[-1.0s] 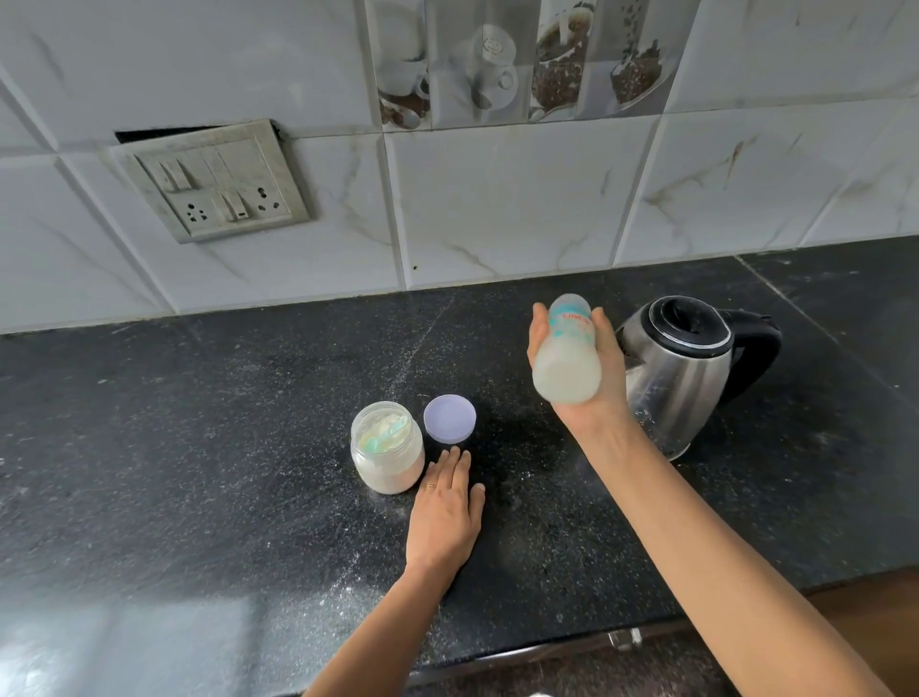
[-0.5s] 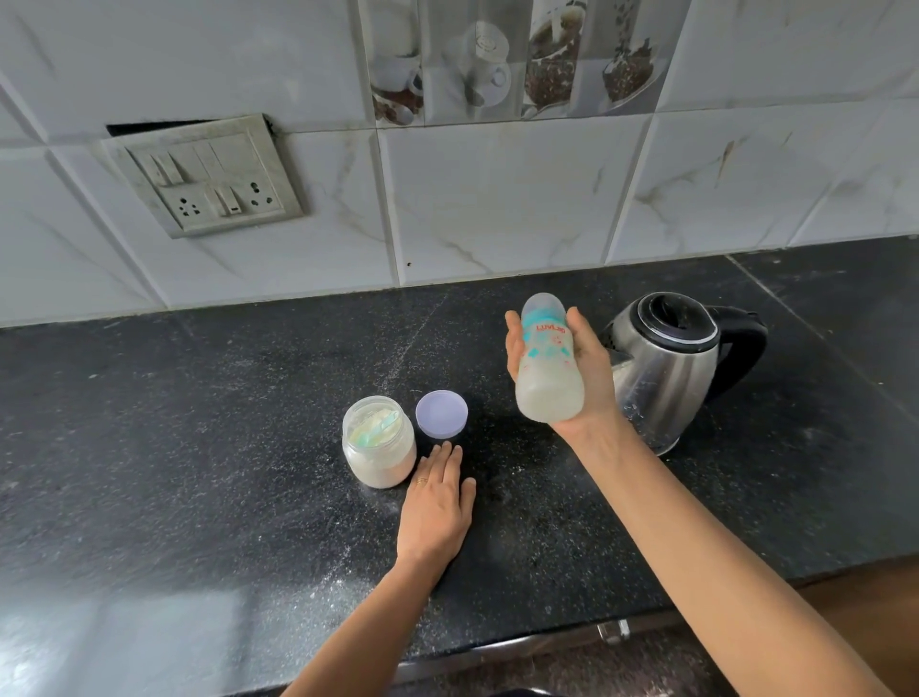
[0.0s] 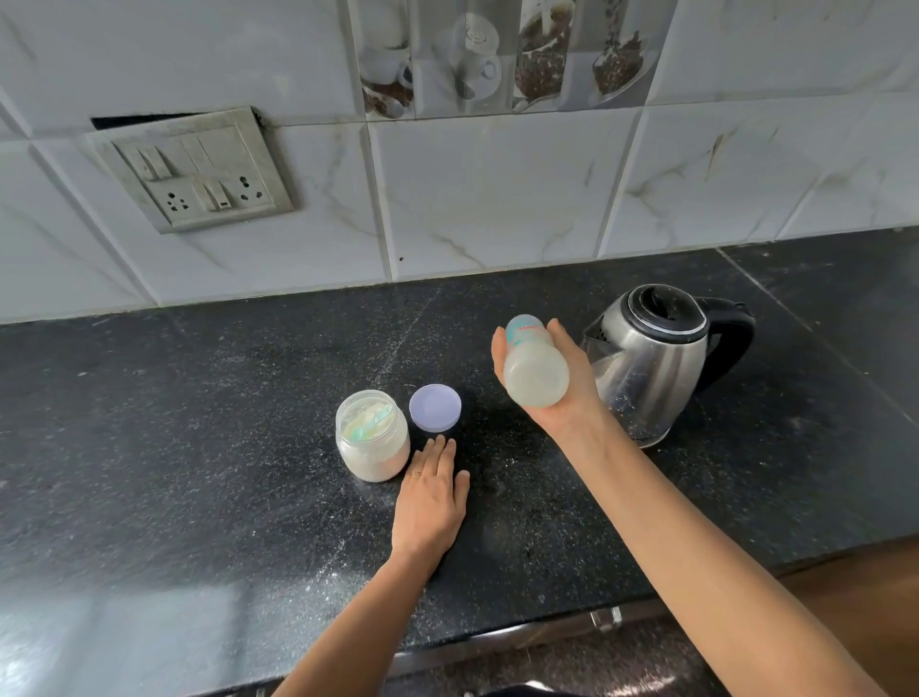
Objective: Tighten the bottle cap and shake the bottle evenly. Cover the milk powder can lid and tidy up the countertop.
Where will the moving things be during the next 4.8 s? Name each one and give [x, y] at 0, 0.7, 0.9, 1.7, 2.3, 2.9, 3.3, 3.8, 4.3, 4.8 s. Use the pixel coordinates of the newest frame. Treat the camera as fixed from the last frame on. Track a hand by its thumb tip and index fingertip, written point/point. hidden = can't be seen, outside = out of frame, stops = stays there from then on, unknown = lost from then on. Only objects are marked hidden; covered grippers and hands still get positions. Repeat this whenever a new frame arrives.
baby bottle with teal collar: [533, 362] [520, 370] [507, 373] [503, 421] [506, 421] [491, 417] stops
round lavender jar lid: [435, 407] [435, 407] [435, 407] [435, 407] [435, 407] [435, 407] [427, 408] [398, 396] [361, 419] [360, 415]
left hand: [462, 465]/[449, 434] [463, 467]/[450, 435] [463, 465]/[450, 434] [461, 466]/[448, 435] [460, 468]/[448, 437] [391, 442]/[330, 403] [398, 441]/[346, 399] [395, 442]/[345, 401] [394, 447]/[352, 408] [394, 447]/[353, 409]
right hand: [543, 312]/[502, 327] [527, 310]/[490, 323] [518, 335]/[507, 295] [517, 428]/[507, 388] [508, 425]/[504, 384] [438, 433]/[444, 370] [420, 437]/[441, 385] [416, 430]/[358, 361] [378, 450]/[331, 418] [342, 427]/[394, 403]

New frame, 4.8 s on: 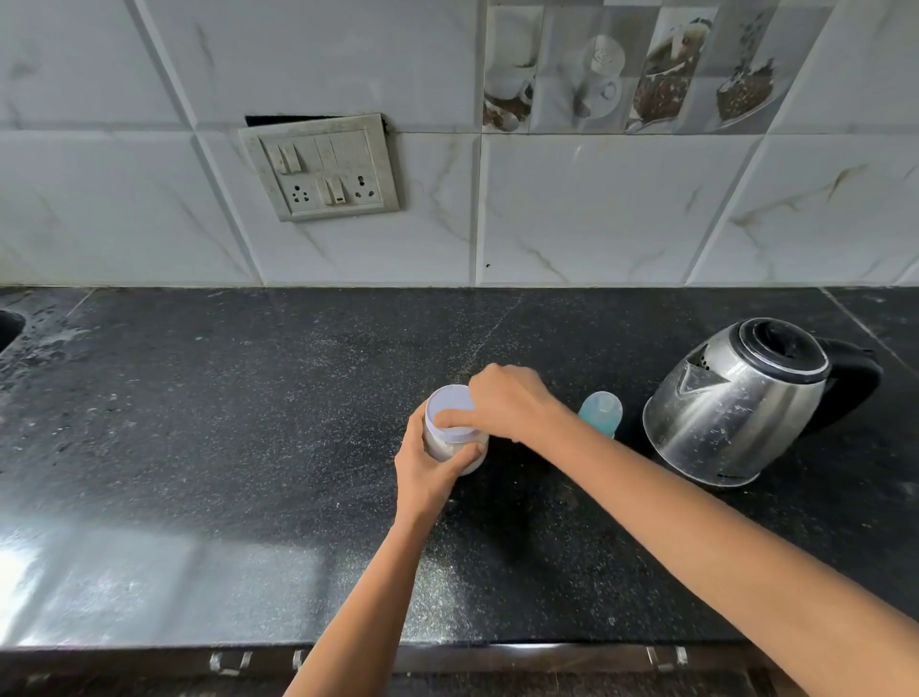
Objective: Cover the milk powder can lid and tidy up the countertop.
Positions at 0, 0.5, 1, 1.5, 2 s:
left hand: [480, 445]/[444, 403] [481, 450]/[443, 401] [476, 448]/[444, 399] [474, 472]/[434, 427] [476, 463]/[436, 419]
right hand: [436, 418]/[484, 403] [447, 438]/[438, 392] [428, 433]/[457, 370] [577, 480]/[617, 445] [577, 463]/[601, 437]

